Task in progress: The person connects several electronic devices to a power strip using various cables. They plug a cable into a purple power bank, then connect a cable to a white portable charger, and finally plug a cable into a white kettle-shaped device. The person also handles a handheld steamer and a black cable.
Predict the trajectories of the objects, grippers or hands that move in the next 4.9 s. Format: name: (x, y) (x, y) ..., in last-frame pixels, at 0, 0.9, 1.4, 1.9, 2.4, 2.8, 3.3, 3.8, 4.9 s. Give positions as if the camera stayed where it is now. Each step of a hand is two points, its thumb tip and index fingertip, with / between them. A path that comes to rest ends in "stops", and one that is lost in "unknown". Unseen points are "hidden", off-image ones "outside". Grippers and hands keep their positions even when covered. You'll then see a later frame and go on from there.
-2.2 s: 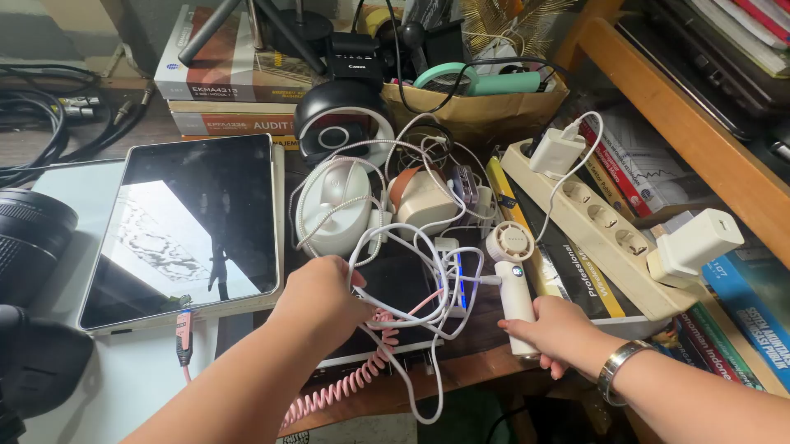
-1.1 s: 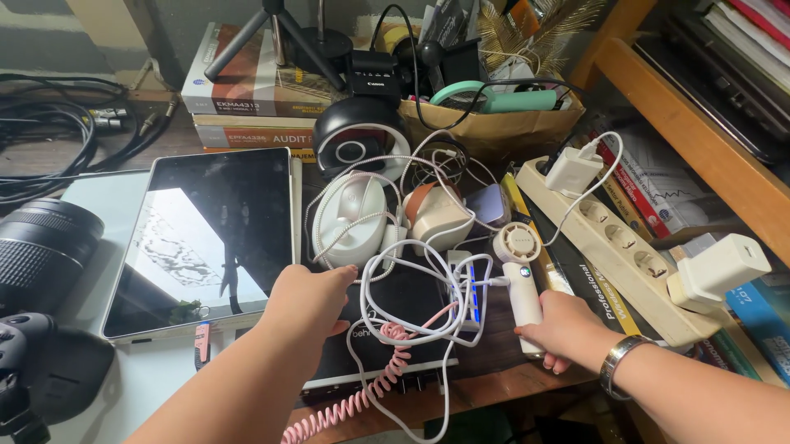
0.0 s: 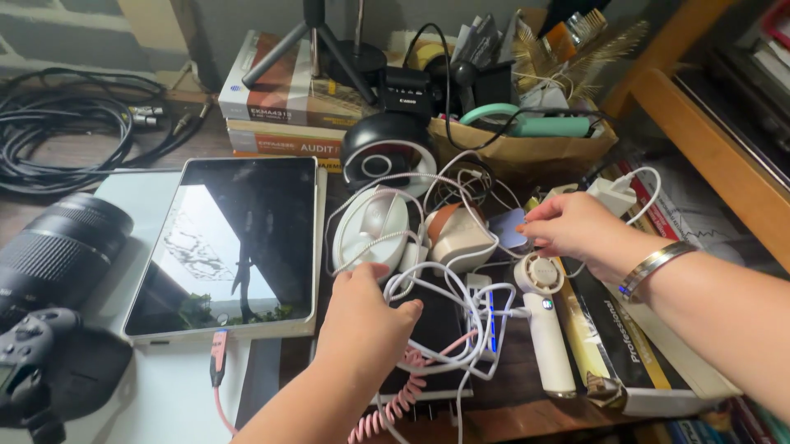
purple power bank: (510, 228) (513, 218) (446, 180) (403, 208) (419, 211) (467, 231) (343, 255) (371, 313) (145, 395)
white spiral-wrapped charging cable: (383, 238) (383, 238) (383, 238) (468, 194) (518, 138) (447, 165) (451, 205) (475, 260) (378, 253)
left hand: (415, 305)/(377, 265) (418, 244)/(399, 238) (453, 197)/(404, 209) (407, 195)/(407, 214) (414, 164)/(423, 207) (424, 146)/(461, 194) (316, 165)/(368, 178) (365, 222)/(395, 254) (231, 251)/(307, 263)
right hand: (520, 230)/(524, 224) (515, 237)/(511, 226) (483, 206)/(476, 196) (515, 266)/(510, 242) (556, 123)/(549, 117) (461, 173)/(459, 169) (521, 216)/(521, 209) (441, 249)/(421, 241) (448, 148)/(435, 159)

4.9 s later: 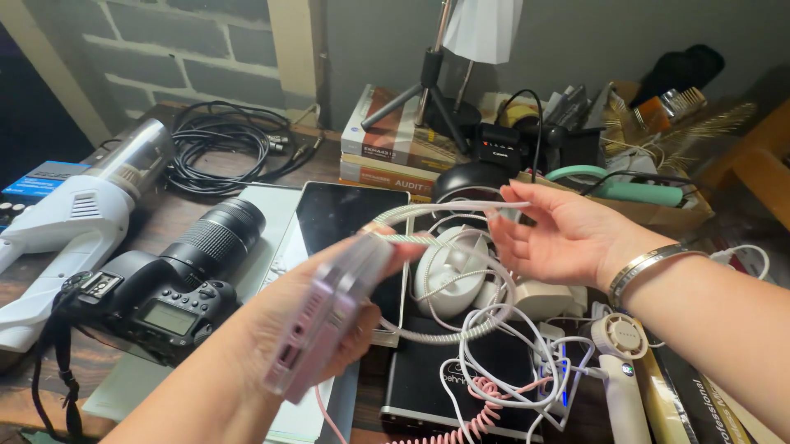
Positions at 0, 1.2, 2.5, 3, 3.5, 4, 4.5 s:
purple power bank: (327, 317) (443, 332) (364, 324) (399, 300) (428, 299) (517, 319) (514, 322)
white charger plug adapter: hidden hidden (579, 270) (623, 247) outside outside outside
white spiral-wrapped charging cable: (463, 265) (472, 236) (467, 248) (516, 304) (605, 386) (660, 435) (654, 419)
left hand: (367, 239)/(413, 260) (451, 254)/(464, 278) (409, 229)/(426, 246) (385, 245)/(406, 256) (418, 247)/(438, 272) (519, 236)/(533, 276) (521, 244)/(536, 275)
right hand: (526, 188)/(513, 196) (462, 250)/(451, 253) (609, 259)/(593, 269) (668, 250)/(659, 281) outside outside outside

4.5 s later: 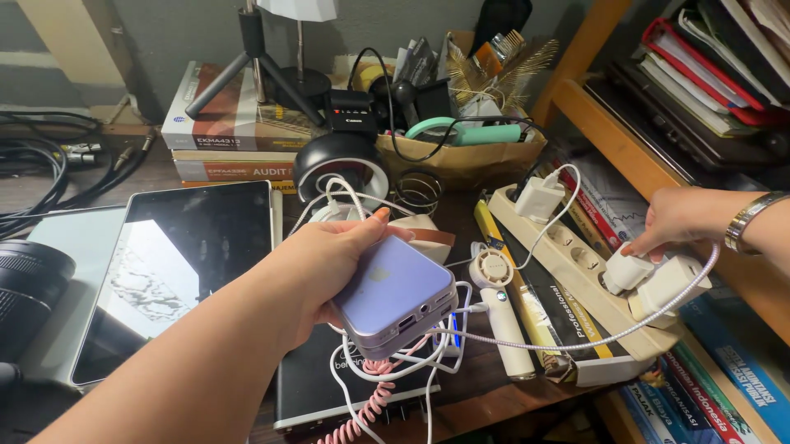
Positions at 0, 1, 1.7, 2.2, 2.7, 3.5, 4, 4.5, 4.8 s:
purple power bank: (394, 296) (402, 308) (409, 362) (306, 334) (166, 299) (144, 259) (188, 250) (225, 206) (230, 180)
white charger plug adapter: (627, 270) (615, 277) (611, 284) stops
white spiral-wrapped charging cable: (525, 345) (512, 368) (405, 215) (503, 188) (375, 131) (360, 146) (304, 267) (308, 254) (316, 248)
left hand: (385, 217)/(407, 243) (394, 223)/(412, 258) (434, 255)/(442, 285) (305, 254)/(321, 271) (154, 274)/(183, 291) (118, 243)/(142, 252) (178, 244)/(189, 258) (230, 204)/(251, 216) (201, 155)/(253, 208)
right hand: (628, 257)/(663, 258) (614, 269)/(651, 269) (415, 142)/(393, 182) outside outside (312, 59)/(308, 73) (286, 207)/(293, 223) (270, 223)/(260, 195) (262, 177)/(283, 190)

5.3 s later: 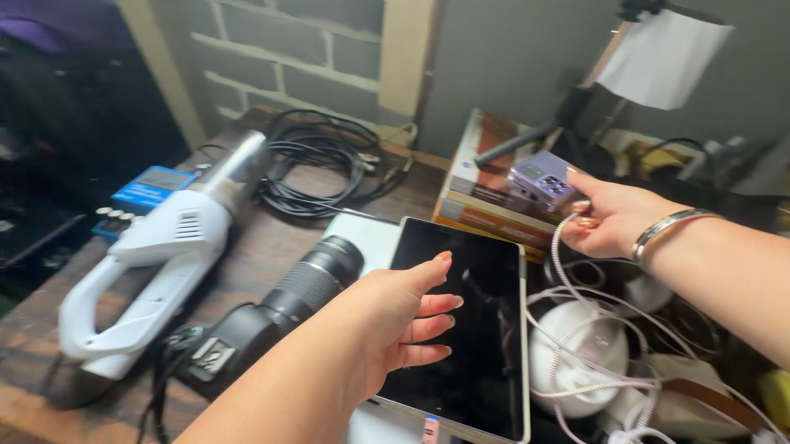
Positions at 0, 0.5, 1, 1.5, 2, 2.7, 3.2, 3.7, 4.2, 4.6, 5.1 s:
white spiral-wrapped charging cable: (580, 327) (587, 332) (642, 295) outside outside (766, 364) outside stops
smooth white charging cable: outside outside outside outside outside outside (610, 414) (734, 345) (672, 381) (617, 406) (625, 403)
left hand: (445, 260)/(445, 288) (428, 254)/(426, 280) (514, 271)/(500, 291) (586, 330)/(568, 345) (605, 376)/(586, 385) (602, 404)/(586, 417) (584, 395)/(561, 401) (661, 387)/(602, 348) (656, 272)/(676, 280) (507, 157)/(532, 155) (650, 324)/(633, 329)
right hand: (568, 170)/(581, 197) (577, 191)/(565, 198) (651, 145)/(626, 155) outside (740, 413)/(747, 410) (787, 385)/outside (634, 408)/(613, 395) outside/(752, 267) (718, 371)/(670, 326) outside (683, 344)/(658, 338)

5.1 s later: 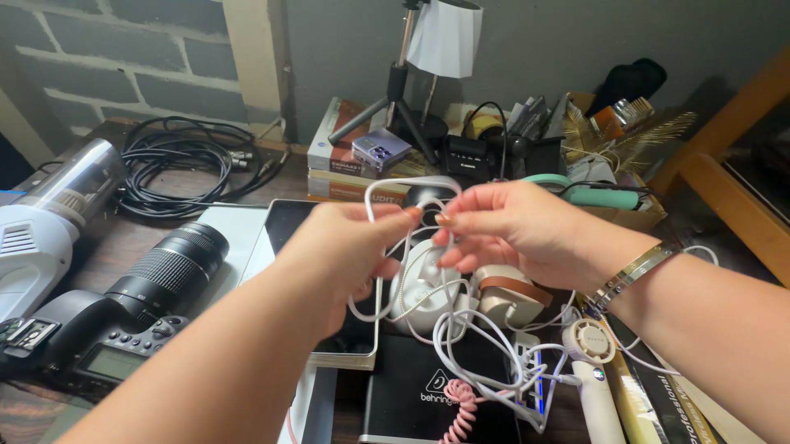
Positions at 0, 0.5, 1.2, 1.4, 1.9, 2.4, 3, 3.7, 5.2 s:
smooth white charging cable: (401, 265) (416, 230) (351, 325) (355, 331) (404, 297) (629, 286) outside outside (504, 271)
coiled white USB cable: (488, 358) (488, 358) (488, 358) (507, 389) (574, 364) (512, 381) stops
white oval earbud case: hidden hidden hidden hidden hidden outside outside outside (609, 216)
left hand: (414, 208)/(415, 219) (401, 156)/(420, 167) (379, 180)/(386, 215) (393, 197)/(418, 229) (420, 222)/(431, 214) (606, 248)/(629, 273) outside outside (525, 168)/(517, 204)
right hand: (451, 222)/(444, 226) (488, 265)/(458, 241) outside/(547, 427) outside (624, 359)/(620, 359) (681, 350)/(633, 361) outside outside (632, 193)/(565, 206)

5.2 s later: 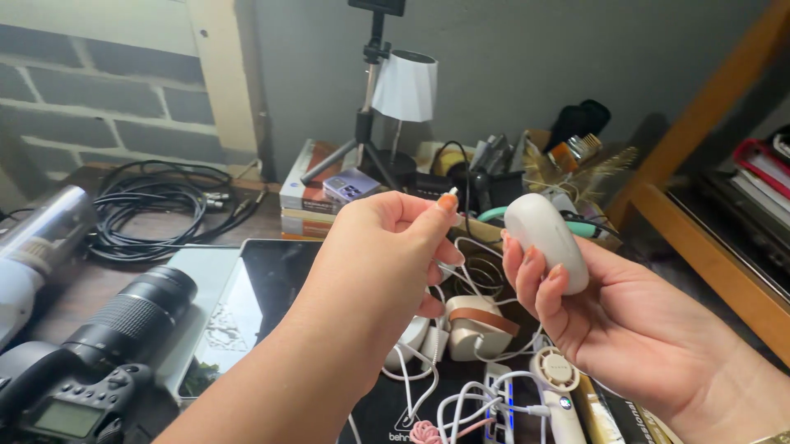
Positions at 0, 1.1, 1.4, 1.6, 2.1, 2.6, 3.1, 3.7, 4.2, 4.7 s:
smooth white charging cable: (442, 296) (408, 379) (415, 375) (414, 366) (414, 354) (405, 349) (383, 341) (397, 350) (401, 353) (404, 372)
white oval earbud case: (546, 243) (410, 284) (419, 279) (409, 287) (406, 276) (403, 280) (386, 289) (402, 281) (396, 279) (404, 290)
left hand: (461, 204)/(462, 235) (347, 210)/(423, 250) (353, 208)/(435, 253) (352, 216)/(437, 260) (345, 204)/(445, 253) (344, 204)/(427, 251) (334, 205)/(392, 246) (333, 204)/(420, 246) (333, 203)/(431, 238) (329, 189)/(440, 252)
right hand: (564, 223)/(511, 235) (396, 334)/(386, 243) (390, 335)/(403, 262) (405, 339)/(406, 269) (400, 308)/(411, 265) (409, 315)/(393, 266) (409, 326)/(370, 247) (456, 219)/(422, 192) (456, 225)/(421, 187) (411, 346)/(382, 240)

